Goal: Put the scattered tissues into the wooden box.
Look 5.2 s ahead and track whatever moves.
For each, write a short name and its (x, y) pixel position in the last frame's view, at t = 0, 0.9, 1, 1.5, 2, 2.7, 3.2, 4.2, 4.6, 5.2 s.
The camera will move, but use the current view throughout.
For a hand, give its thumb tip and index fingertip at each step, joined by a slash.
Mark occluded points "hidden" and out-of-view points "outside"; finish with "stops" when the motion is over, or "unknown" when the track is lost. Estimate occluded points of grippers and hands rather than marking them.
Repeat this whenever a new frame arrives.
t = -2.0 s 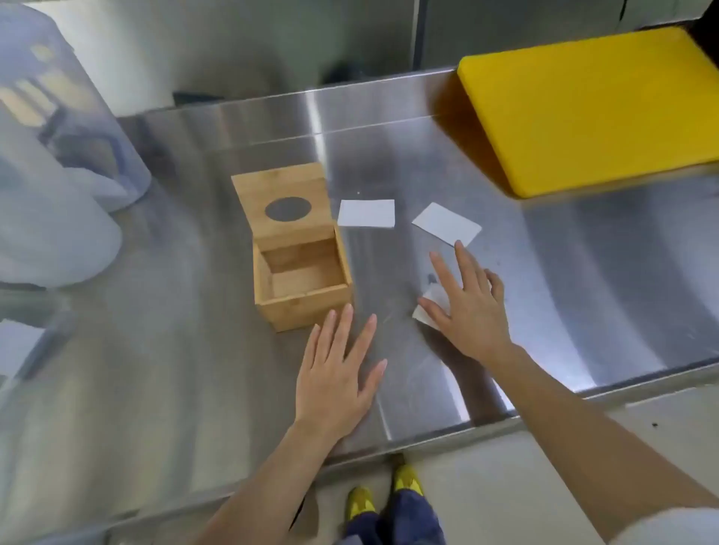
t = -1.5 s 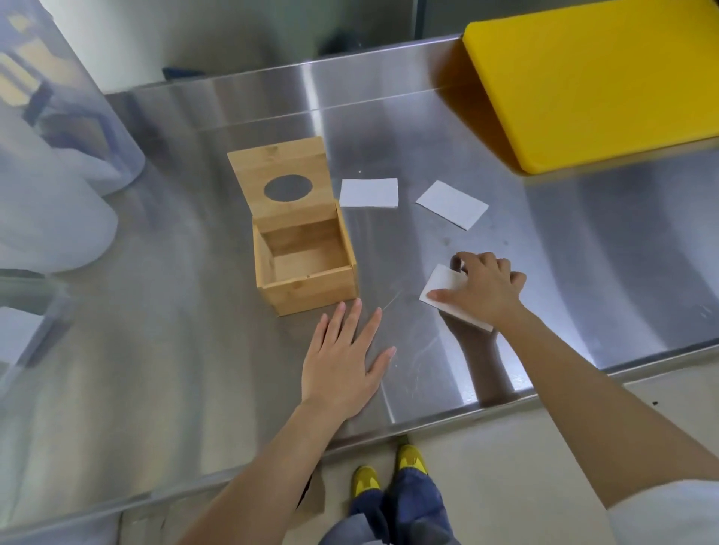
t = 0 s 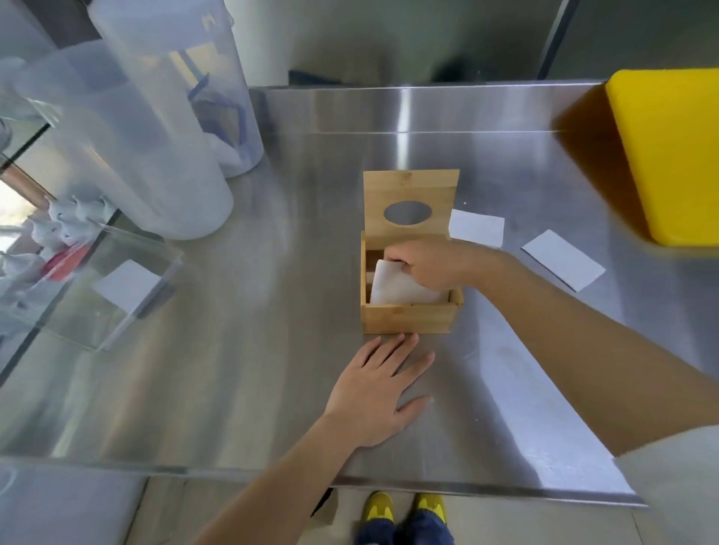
folded white tissue: (564, 260) (564, 260) (564, 260) (554, 254) (547, 279) (503, 258) (402, 257) (391, 296) (405, 296) (405, 296)
right hand: (413, 261)/(405, 276) (413, 256)/(400, 254) (451, 235)/(438, 236) (566, 259)/(571, 254) (546, 267)/(569, 261) (507, 253)/(504, 238) (408, 243)/(411, 249) (394, 287)/(384, 282) (423, 218)/(421, 224) (464, 226)/(474, 201)

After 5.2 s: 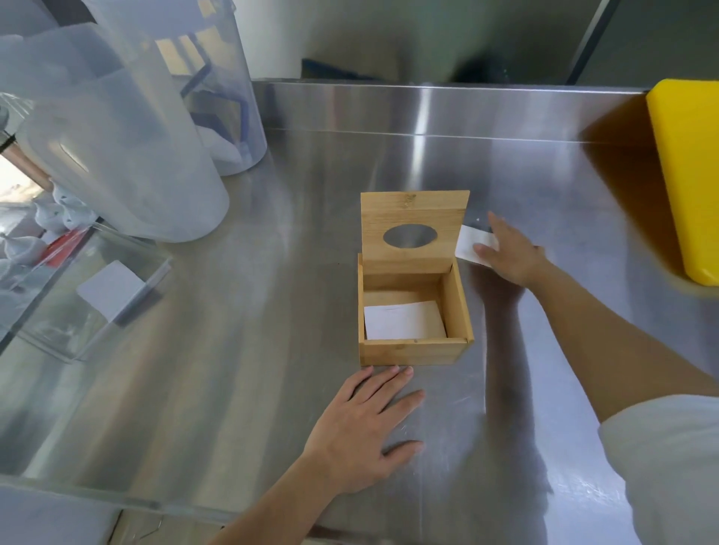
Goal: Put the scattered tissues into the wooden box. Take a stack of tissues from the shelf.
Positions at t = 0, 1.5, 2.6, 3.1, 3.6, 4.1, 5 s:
folded white tissue: (476, 245) (400, 288) (386, 321) (414, 320) stops
left hand: (422, 440)/(421, 393) (424, 438)/(423, 391) (422, 442)/(420, 396) (465, 281)/(473, 251) outside outside outside
right hand: (475, 245)/(488, 217) (416, 276)/(410, 281) (393, 318)/(383, 305) (439, 218)/(399, 193) outside outside outside

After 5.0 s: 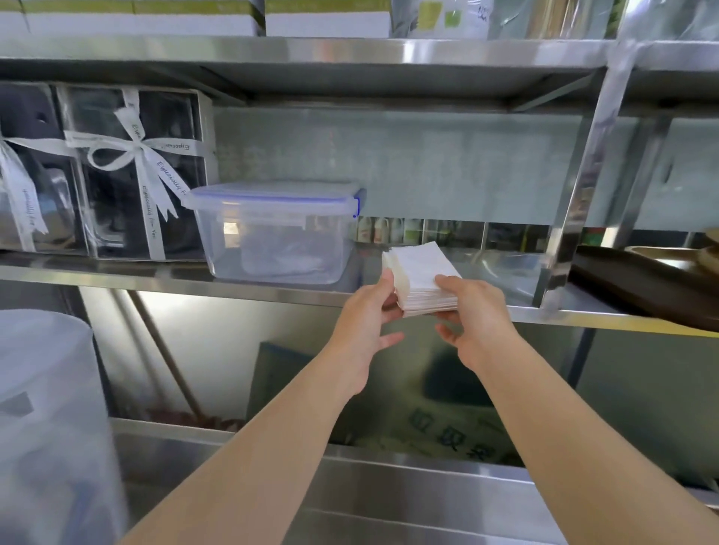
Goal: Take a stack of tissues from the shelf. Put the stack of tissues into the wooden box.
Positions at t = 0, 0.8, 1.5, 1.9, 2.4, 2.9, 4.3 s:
stack of white tissues: (421, 279) (410, 349) (519, 470) outside hidden hidden hidden
left hand: (390, 271)/(403, 286) (367, 303)/(391, 338) (409, 299)/(432, 447) outside unknown
right hand: (436, 277)/(442, 278) (457, 336)/(441, 339) (580, 379)/(569, 398) outside unknown

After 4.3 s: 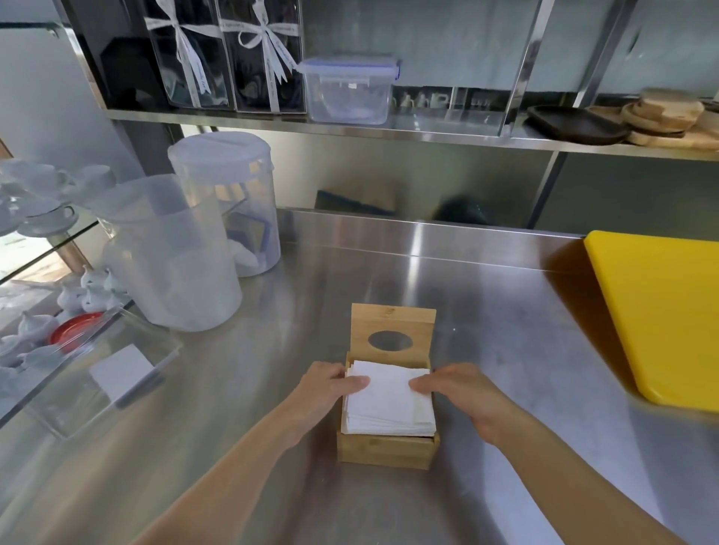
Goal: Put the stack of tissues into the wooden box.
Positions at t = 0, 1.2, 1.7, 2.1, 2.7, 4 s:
stack of white tissues: (389, 399) (376, 399) (384, 405) (383, 402) (401, 409) (385, 414)
left hand: (373, 382)/(368, 395) (359, 384)/(356, 378) (367, 393)/(367, 377) (368, 371)/(372, 367) (373, 406)/(369, 415) (378, 406)/(379, 402)
right hand: (409, 385)/(412, 390) (404, 396)/(418, 409) (410, 397)/(417, 405) (421, 381)/(430, 373) (429, 395)/(430, 380) (413, 401)/(410, 406)

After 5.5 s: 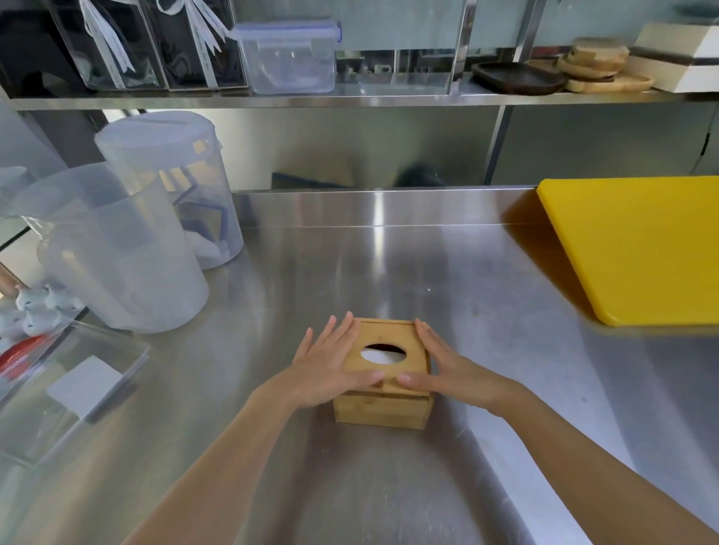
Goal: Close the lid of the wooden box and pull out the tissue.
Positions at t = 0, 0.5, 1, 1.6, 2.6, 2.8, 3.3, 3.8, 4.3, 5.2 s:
left hand: (386, 374)/(358, 318) (408, 379)/(366, 305) (407, 386)/(369, 313) (408, 385)/(369, 312) (408, 386)/(371, 312) (409, 384)/(370, 315) (398, 381)/(390, 341) (376, 355)/(373, 355) (377, 354)/(376, 354) (386, 351)/(377, 353)
right hand: (394, 376)/(414, 318) (397, 386)/(412, 319) (392, 348)/(369, 348) (379, 352)/(379, 351) (390, 367)/(386, 362) (387, 347)/(391, 352) (390, 361)/(393, 361) (390, 356)/(389, 347) (387, 357)/(389, 358) (398, 353)/(393, 357)

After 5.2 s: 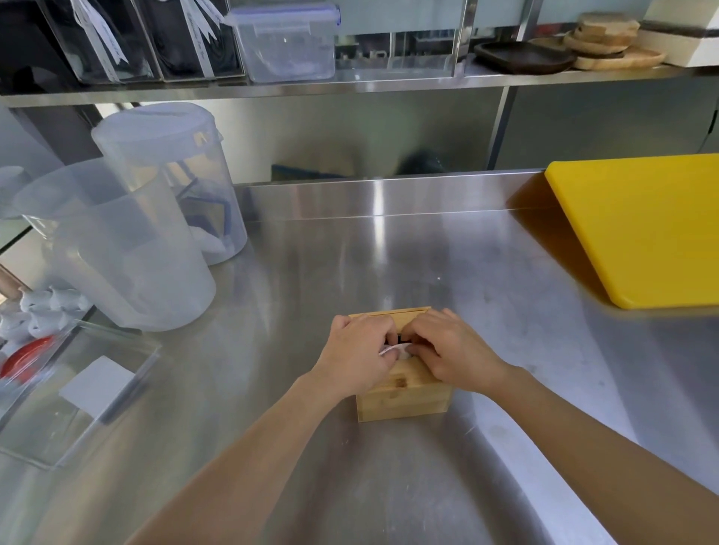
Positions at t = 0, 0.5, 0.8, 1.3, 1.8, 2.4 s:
left hand: (402, 342)/(393, 344) (399, 340)/(397, 334) (382, 344)/(387, 345) (391, 328)/(386, 327) (390, 345)/(385, 350) (385, 332)/(384, 317)
right hand: (414, 343)/(408, 347) (402, 334)/(400, 341) (410, 337)/(408, 350) (400, 335)/(401, 341) (408, 340)/(408, 342) (414, 330)/(411, 326)

